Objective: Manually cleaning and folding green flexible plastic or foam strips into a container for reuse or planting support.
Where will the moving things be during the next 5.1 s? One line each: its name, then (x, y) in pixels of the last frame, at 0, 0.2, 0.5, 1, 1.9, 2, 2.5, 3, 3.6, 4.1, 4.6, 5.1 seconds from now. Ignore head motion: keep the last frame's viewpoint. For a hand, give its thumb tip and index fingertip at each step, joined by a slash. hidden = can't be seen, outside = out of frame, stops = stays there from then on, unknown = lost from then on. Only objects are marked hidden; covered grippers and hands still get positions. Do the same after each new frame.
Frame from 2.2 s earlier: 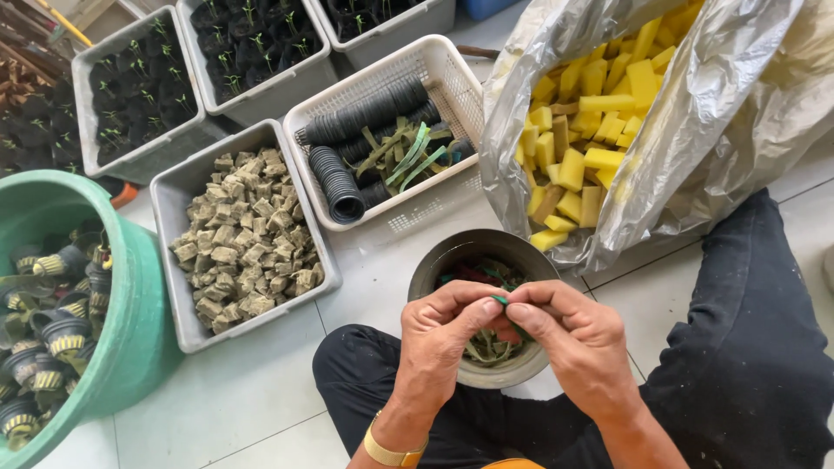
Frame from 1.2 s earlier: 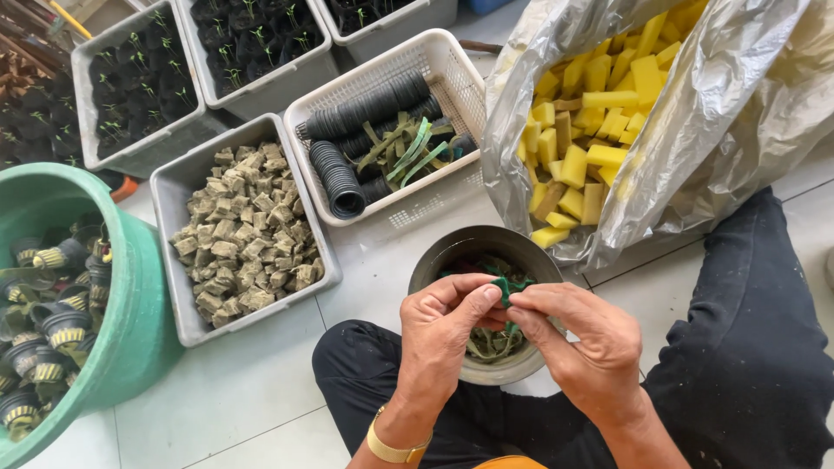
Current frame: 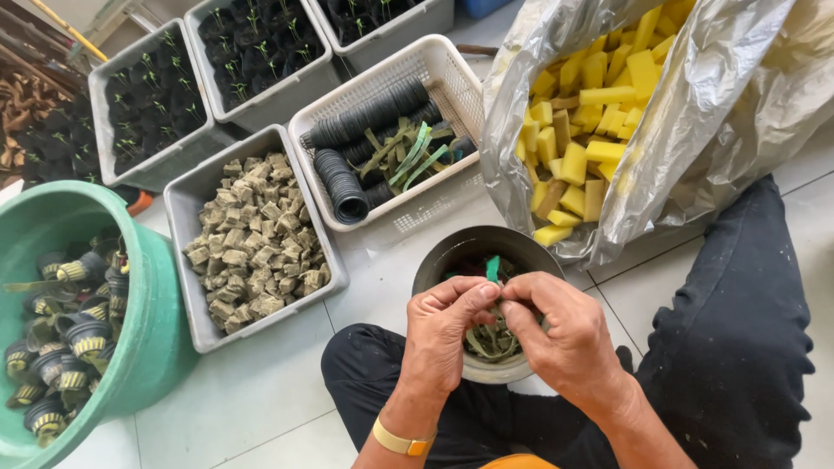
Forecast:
green felt strip: (493, 278) (490, 280) (465, 270) (467, 291) (465, 281) (474, 284) (460, 269) (436, 268) (437, 260) (440, 257) (435, 254) (450, 272)
left hand: (490, 290)/(495, 284) (478, 287)/(483, 283) (451, 277)/(462, 273) (454, 290)/(462, 283) (473, 293)/(482, 281) (481, 298)/(489, 282) (459, 277)/(468, 257) (429, 264)/(435, 250) (452, 269)/(439, 243) (450, 263)/(432, 234) (436, 259)/(425, 230) (462, 281)/(452, 249)
right hand: (507, 303)/(510, 292) (519, 295)/(525, 294) (514, 285)/(520, 281) (532, 277)/(530, 280) (514, 283)/(509, 265) (503, 288)/(503, 273) (508, 293)/(513, 280) (529, 282)/(530, 264) (525, 275)/(530, 267) (515, 285)/(520, 274) (513, 272)/(521, 278) (523, 273)/(523, 267)

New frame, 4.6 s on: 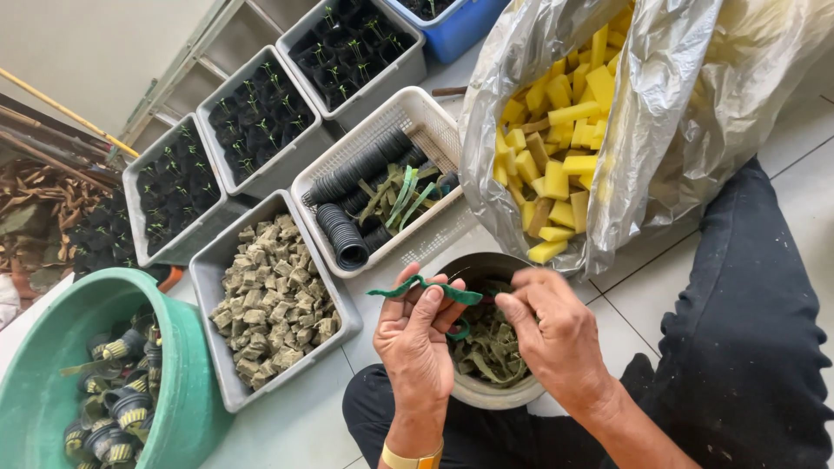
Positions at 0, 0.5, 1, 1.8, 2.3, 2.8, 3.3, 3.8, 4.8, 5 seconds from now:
green felt strip: (427, 285) (445, 301) (465, 319) (491, 318) (488, 306) (493, 307) (451, 301) (471, 299) (468, 300) (466, 305)
left hand: (429, 291)/(416, 264) (457, 308)/(445, 278) (456, 317)/(481, 293) (474, 327)/(504, 336) (485, 327)/(495, 314) (495, 339)/(500, 317) (448, 308)/(451, 298) (478, 313)/(478, 302) (451, 309)/(454, 297) (462, 314)/(464, 303)
right hand: (506, 294)/(515, 299) (516, 294)/(517, 288) (495, 303)/(474, 317) (510, 292)/(490, 291) (525, 283)/(529, 278) (502, 312)/(503, 306) (517, 307)/(513, 300) (491, 320)/(493, 306) (525, 292)/(526, 289) (504, 308)/(508, 291)

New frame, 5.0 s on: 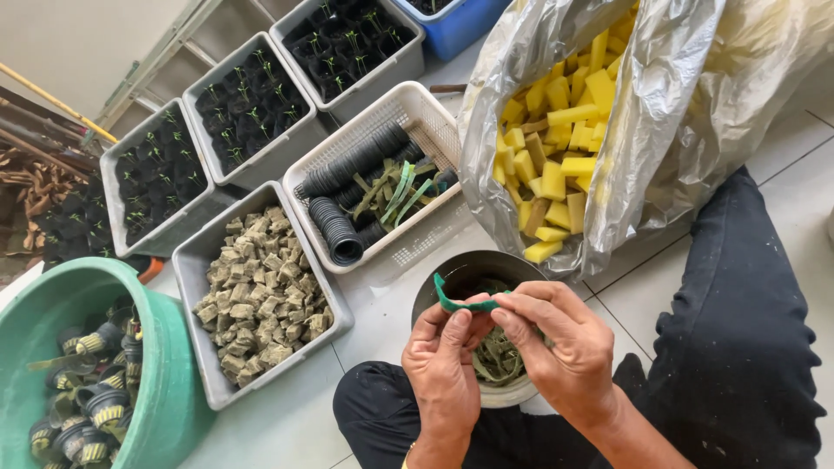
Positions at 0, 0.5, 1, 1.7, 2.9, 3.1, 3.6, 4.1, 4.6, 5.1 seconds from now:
green felt strip: (463, 305) (465, 298) (463, 302) (459, 299) (360, 223) (390, 229) (426, 192) stops
green felt strip: hidden hidden hidden hidden (504, 302) (504, 302) (504, 302) (504, 302) (486, 287) (510, 349)
left hand: (457, 315)/(460, 304) (446, 305)/(452, 294) (457, 304)/(455, 294) (449, 306)/(449, 298) (364, 218)/(364, 205) (395, 224)/(396, 208) (404, 245)/(397, 235) (478, 325)/(478, 314) (486, 294)/(489, 292) (521, 338)/(520, 330)
right hand: (501, 309)/(505, 291) (528, 292)/(523, 290) (531, 291)/(532, 286) (526, 292)/(527, 289) (533, 297)/(530, 297) (528, 289)/(528, 291) (548, 297)/(551, 288) (578, 281)/(572, 269) (554, 292)/(551, 284) (523, 304)/(519, 302)

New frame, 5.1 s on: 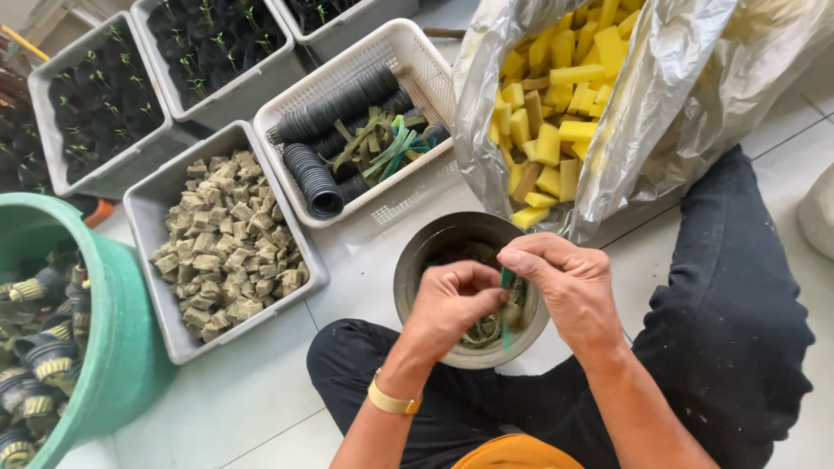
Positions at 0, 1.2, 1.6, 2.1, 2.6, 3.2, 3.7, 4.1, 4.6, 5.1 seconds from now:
green felt strip: (506, 302) (447, 295) (476, 286) (460, 301) (464, 301) (446, 296) (460, 259) (462, 280) (444, 270) (423, 247)
left hand: (504, 294)/(503, 286) (451, 257)/(457, 252) (471, 259)/(477, 260) (468, 279)/(475, 263) (466, 280)/(472, 271) (450, 268)/(456, 259) (468, 263)/(476, 245) (468, 268)/(476, 249) (435, 239)/(440, 232) (441, 234)/(450, 224)
right hand: (512, 259)/(507, 256) (501, 267)/(501, 244) (493, 273)/(493, 246) (505, 255)/(501, 250) (507, 255)/(506, 252) (514, 246)/(512, 260) (484, 262)/(484, 251) (492, 267)/(482, 256) (484, 271)/(476, 268) (463, 261)/(466, 242)

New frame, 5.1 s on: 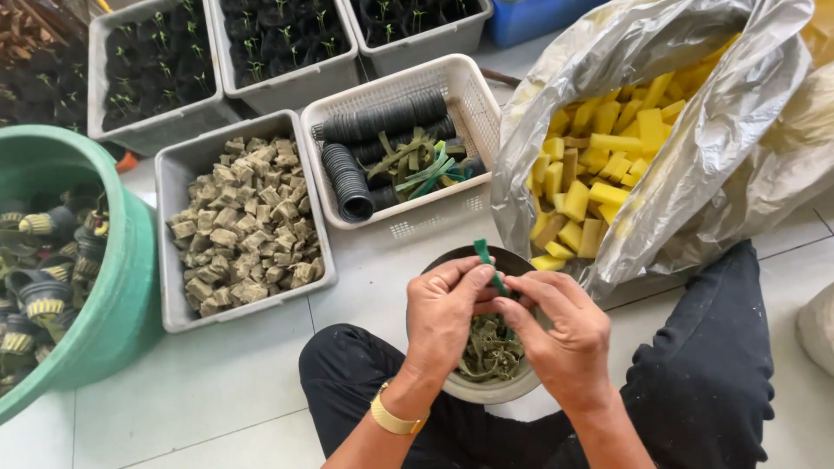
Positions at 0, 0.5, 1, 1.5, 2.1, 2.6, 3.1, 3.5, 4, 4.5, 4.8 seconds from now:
green felt strip: (496, 278) (522, 288) (516, 302) (504, 300) (498, 293) (510, 290) (512, 282) (490, 280) (476, 265) (488, 275) (526, 316)
left hand: (483, 268)/(491, 261) (502, 285)/(515, 284) (503, 285)/(516, 273) (494, 283)/(502, 280) (488, 275)/(501, 273) (507, 281)/(519, 273) (507, 281)/(518, 275) (469, 261)/(481, 255) (456, 256)/(467, 250) (469, 266)/(480, 259) (520, 305)/(529, 292)
right hand: (505, 298)/(512, 281) (530, 295)/(538, 288) (548, 290)/(546, 282) (542, 293)/(538, 294) (537, 312)/(526, 310) (521, 309)/(523, 305) (518, 300)/(525, 292) (566, 295)/(558, 300) (523, 307)/(521, 293) (517, 309)/(528, 285) (531, 301)/(537, 284)

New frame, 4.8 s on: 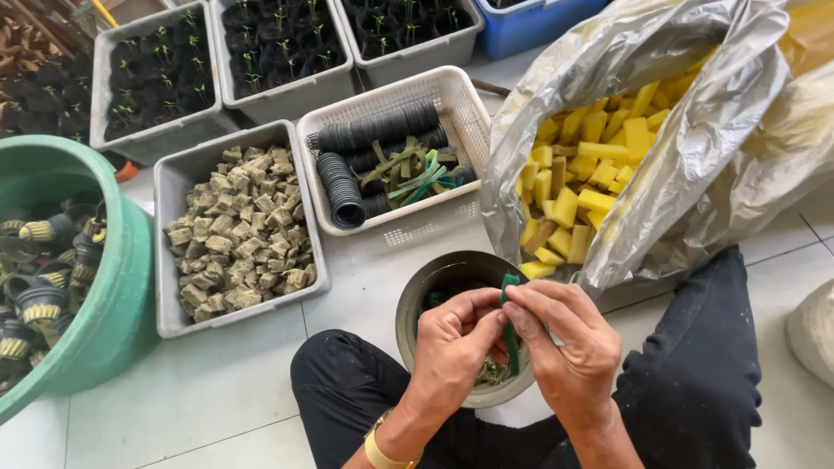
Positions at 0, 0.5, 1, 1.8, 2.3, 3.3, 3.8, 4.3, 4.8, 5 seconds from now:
green felt strip: (508, 320) (491, 329) (488, 309) (499, 333) (479, 309) (456, 283) (423, 188) (443, 172) stops
left hand: (503, 310)/(513, 297) (484, 313)/(493, 298) (476, 299)/(479, 291) (496, 323)/(506, 313) (473, 297)/(483, 284) (442, 277)/(449, 271) (418, 183)/(418, 175) (467, 292)/(465, 301) (461, 302)/(468, 301) (471, 299)/(468, 296)
right hand: (512, 306)/(518, 289) (540, 295)/(536, 290) (493, 318)/(498, 311) (510, 316)/(509, 300) (507, 317)/(510, 304) (496, 323)/(491, 315) (536, 306)/(536, 299) (557, 279)/(560, 276) stops

